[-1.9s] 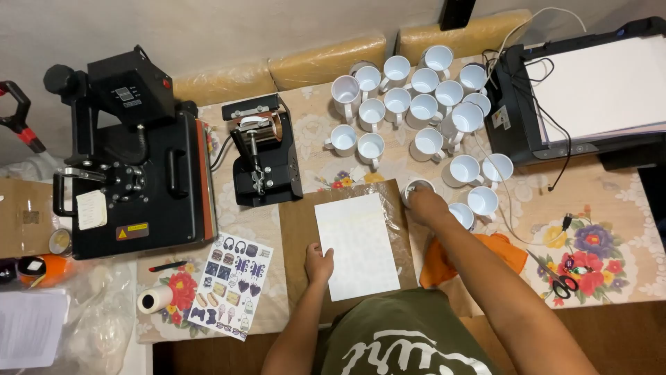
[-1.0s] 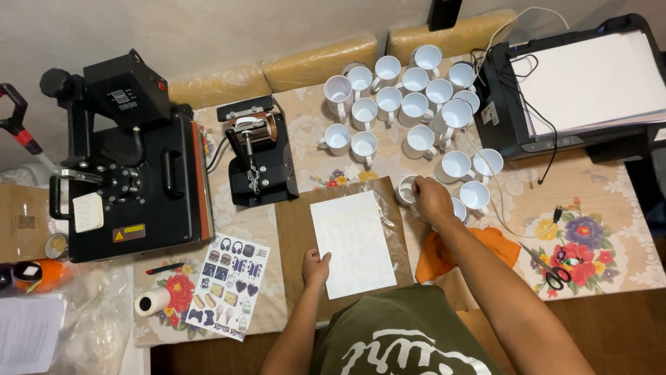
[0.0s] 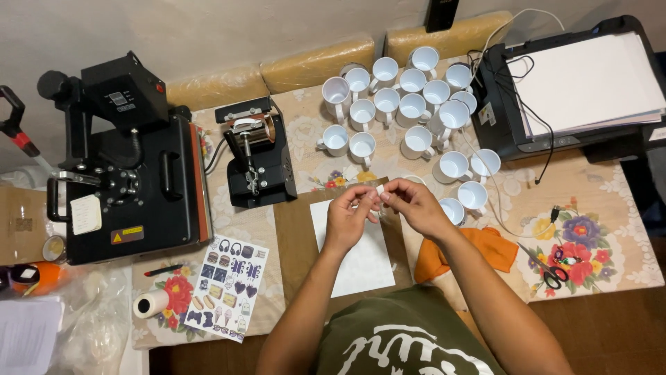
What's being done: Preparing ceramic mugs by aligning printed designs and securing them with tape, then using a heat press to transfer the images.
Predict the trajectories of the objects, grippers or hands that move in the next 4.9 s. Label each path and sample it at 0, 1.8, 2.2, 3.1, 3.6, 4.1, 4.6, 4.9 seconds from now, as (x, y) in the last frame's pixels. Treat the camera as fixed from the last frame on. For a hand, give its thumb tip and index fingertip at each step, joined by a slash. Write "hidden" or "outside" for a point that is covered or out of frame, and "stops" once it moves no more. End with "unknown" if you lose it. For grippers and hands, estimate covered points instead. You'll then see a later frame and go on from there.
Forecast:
small white tape strip: (379, 193) (366, 192) (370, 196) (372, 199) (366, 201) (367, 199) (359, 211) (362, 214)
left hand: (373, 194)/(376, 190) (355, 195)/(357, 198) (359, 199)/(362, 200) (362, 201)/(365, 202) (355, 204)/(358, 204) (356, 202)/(359, 203) (361, 214)/(362, 215) (362, 217)/(364, 216)

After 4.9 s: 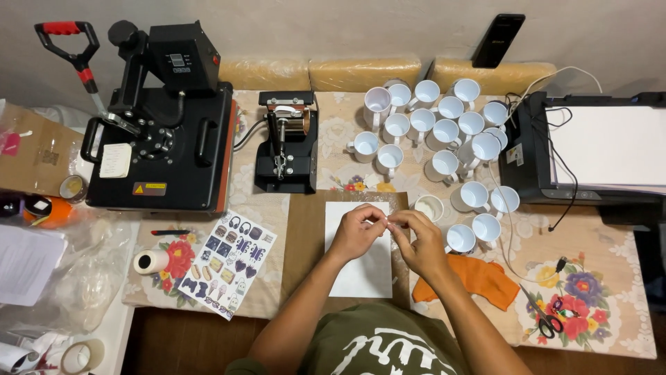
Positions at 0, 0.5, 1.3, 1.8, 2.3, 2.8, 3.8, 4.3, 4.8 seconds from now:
small white tape strip: (387, 219) (387, 220) (391, 213) (392, 214) (394, 214) (394, 213) (401, 216) (417, 240) (446, 232)
left hand: (385, 222)/(387, 222) (385, 221)/(390, 219) (387, 215)/(394, 215) (387, 212)/(393, 214) (389, 211)/(395, 216) (392, 212)/(396, 216) (386, 211)/(388, 214) (401, 229)/(402, 228) (426, 221)/(428, 221)
right hand: (389, 225)/(388, 220) (391, 224)/(389, 218) (396, 217)/(394, 213) (396, 218)/(394, 213) (398, 218)/(396, 213) (396, 219)/(396, 214) (417, 224)/(412, 232) (421, 234)/(417, 239) (451, 226)/(447, 228)

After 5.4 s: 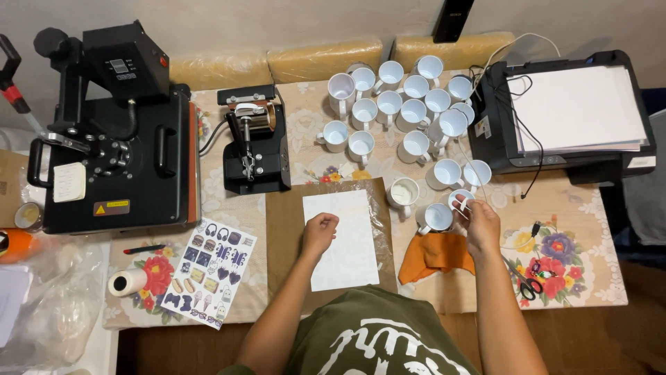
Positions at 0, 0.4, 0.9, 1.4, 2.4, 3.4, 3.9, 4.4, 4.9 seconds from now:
white transfer paper sheet: (342, 240) (342, 240) (334, 239) (340, 238) (329, 202) (330, 193) (332, 191) stops
small white tape strip: (463, 205) (404, 214) (377, 222) (382, 224) (390, 193) (393, 192) (391, 195) stops
left hand: (337, 220)/(338, 220) (318, 234)/(303, 233) (327, 234)/(298, 235) (327, 234)/(311, 229) (303, 195)/(301, 192) (301, 188)/(301, 184) (302, 188)/(303, 188) (302, 188)/(305, 191) (308, 189)/(308, 192)
right hand: (468, 203)/(466, 201) (410, 213)/(405, 212) (386, 223)/(381, 222) (387, 233)/(386, 221) (393, 192)/(392, 190) (393, 194)/(393, 189) (393, 198)/(392, 189) (390, 200)/(389, 192) (390, 199)/(394, 195)

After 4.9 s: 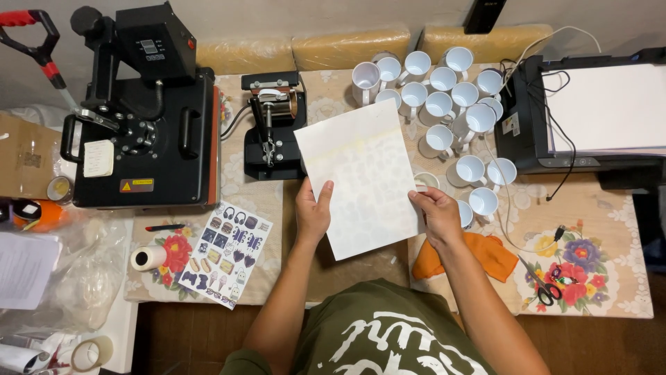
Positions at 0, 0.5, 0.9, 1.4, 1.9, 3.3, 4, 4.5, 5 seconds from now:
white transfer paper sheet: (360, 179) (363, 178) (363, 177) (343, 235) (268, 241) (250, 238) stops
orange cloth: (473, 255) (473, 255) (473, 255) (473, 255) (455, 254) (237, 119) (255, 201) (136, 116) (232, 85)
black mug press lever: (258, 118) (258, 118) (258, 118) (258, 118) (258, 118) (255, 121) (286, 203) (264, 192) (264, 192)
left hand: (329, 178)/(330, 181) (339, 184)/(332, 173) (339, 183)/(334, 180) (327, 233)/(319, 223) (246, 244)/(227, 239) (272, 100)/(266, 93) (290, 220)/(286, 208) (228, 149)/(208, 139) (265, 111)/(264, 113)
right hand: (411, 194)/(415, 190) (416, 194)/(420, 187) (418, 193)/(424, 187) (436, 248)/(439, 247) (469, 261)/(470, 247) (298, 179)/(301, 155) (283, 113)/(286, 109) (278, 107)/(278, 102) (319, 200)/(319, 198)

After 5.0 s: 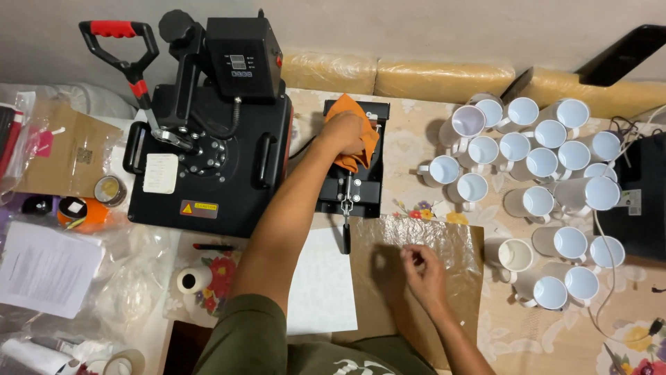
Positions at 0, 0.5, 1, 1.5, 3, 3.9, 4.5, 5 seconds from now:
orange cloth: (352, 130) (398, 199) (364, 139) (361, 147) (415, 308) (434, 285) (396, 275) (386, 273)
white ceramic mug: (356, 130) (356, 130) (349, 131) (352, 136) (416, 273) (451, 252) (393, 235) (374, 233)
brown protective wrap with white paper edge: hidden hidden hidden hidden (387, 235) (387, 258) (372, 289) (370, 297)
left hand: (350, 141)/(349, 144) (366, 179)/(365, 174) (354, 202)/(342, 194) (359, 239)/(354, 235) (379, 248)/(359, 236) (378, 273)/(374, 271) (385, 320)/(364, 310) (380, 325)/(364, 318)
right hand: (405, 254)/(403, 251) (372, 173)/(355, 146) (367, 135)/(367, 111) (365, 130)/(357, 122) (432, 288)/(437, 283) (445, 270)/(461, 270) (397, 254)/(410, 247) (380, 251)/(389, 243)

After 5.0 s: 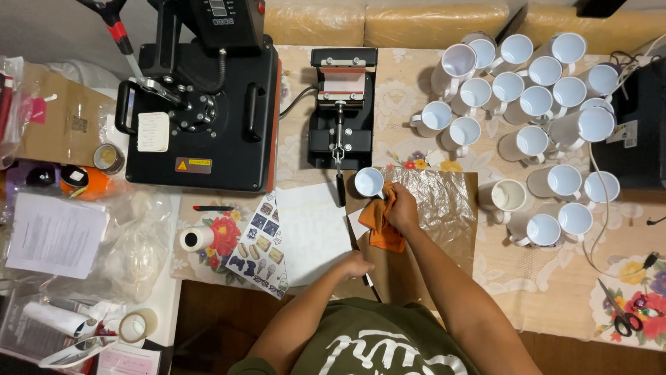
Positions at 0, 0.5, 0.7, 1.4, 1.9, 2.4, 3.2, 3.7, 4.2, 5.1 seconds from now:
orange cloth: (382, 223) (385, 222) (398, 217) (451, 231) (566, 299) (583, 287) (593, 289) stops
white mug with taped paper wrap: (538, 229) (538, 229) (538, 229) (538, 229) (538, 229) (538, 229) (542, 233) (549, 239) (548, 221) (523, 227)
brown protective wrap with white paper edge: (367, 248) (368, 245) (376, 247) (402, 246) (403, 234) (401, 238) (415, 231) stops
left hand: (378, 274)/(363, 271) (382, 260)/(362, 255) (371, 249)/(358, 247) (385, 235)/(369, 250) (398, 230)/(382, 218) (383, 237)/(377, 224) (514, 254)/(505, 232) (533, 243)/(516, 245) (586, 268)/(511, 189) (534, 245)/(479, 200)
right hand: (375, 202)/(385, 194) (392, 204)/(395, 194) (408, 206)/(412, 195) (475, 230)/(479, 221) (618, 289)/(616, 280) (577, 271)/(597, 260) (515, 253)/(551, 233) (520, 257)/(555, 234) (526, 233)/(536, 204) (540, 243)/(536, 228)

